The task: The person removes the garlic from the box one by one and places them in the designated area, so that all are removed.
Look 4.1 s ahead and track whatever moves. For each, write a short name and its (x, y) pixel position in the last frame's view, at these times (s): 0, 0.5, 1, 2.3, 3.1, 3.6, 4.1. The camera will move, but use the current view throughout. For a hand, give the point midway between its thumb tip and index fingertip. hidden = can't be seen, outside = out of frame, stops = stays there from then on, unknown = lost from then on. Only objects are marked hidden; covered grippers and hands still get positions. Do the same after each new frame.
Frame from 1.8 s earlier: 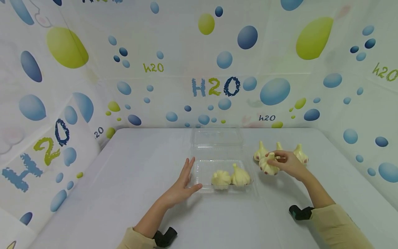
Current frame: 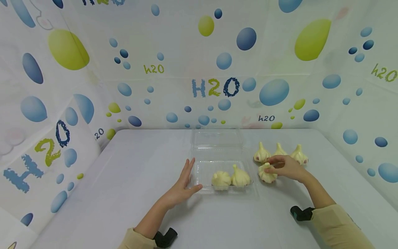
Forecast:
right hand: (261, 166) (262, 168) (262, 164) (263, 149) (245, 150) (233, 150) (221, 152)

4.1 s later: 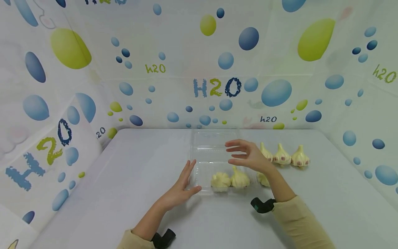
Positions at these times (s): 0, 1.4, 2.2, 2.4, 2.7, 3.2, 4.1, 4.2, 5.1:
white garlic bulb: (221, 182) (221, 182) (221, 181) (221, 180) (221, 177) (219, 169) (233, 159) (236, 158) (260, 155)
right hand: (222, 153) (211, 173) (212, 179) (212, 179) (211, 176) (210, 167) (225, 157) (228, 156) (253, 152)

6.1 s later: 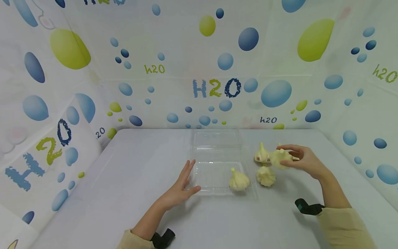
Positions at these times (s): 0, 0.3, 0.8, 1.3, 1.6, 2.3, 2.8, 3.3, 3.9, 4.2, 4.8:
white garlic bulb: (280, 159) (286, 161) (289, 166) (288, 173) (287, 175) stops
right hand: (274, 155) (279, 158) (283, 162) (280, 168) (280, 171) (280, 171) (283, 167) (285, 163) (282, 157) (278, 155) (263, 156)

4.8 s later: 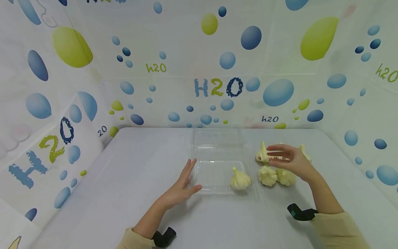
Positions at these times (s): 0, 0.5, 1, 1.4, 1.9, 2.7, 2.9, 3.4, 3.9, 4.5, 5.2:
white garlic bulb: (241, 180) (241, 180) (241, 180) (241, 180) (241, 180) (236, 180) (235, 179) (233, 177) (235, 171) (245, 164) (259, 160)
right hand: (264, 156) (251, 157) (242, 159) (236, 164) (231, 170) (225, 176) (224, 176) (221, 173) (226, 168) (237, 161) (253, 157)

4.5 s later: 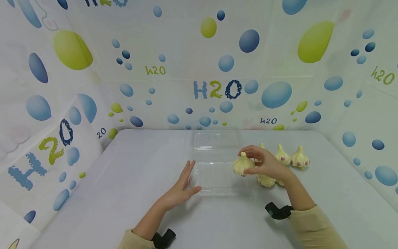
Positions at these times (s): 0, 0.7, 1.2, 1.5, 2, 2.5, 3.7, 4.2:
white garlic bulb: (244, 165) (258, 161) (269, 160) (278, 159) (292, 160) (301, 162) (305, 172) (305, 174)
right hand: (237, 162) (252, 158) (264, 156) (272, 156) (286, 157) (295, 159) (301, 169) (300, 172)

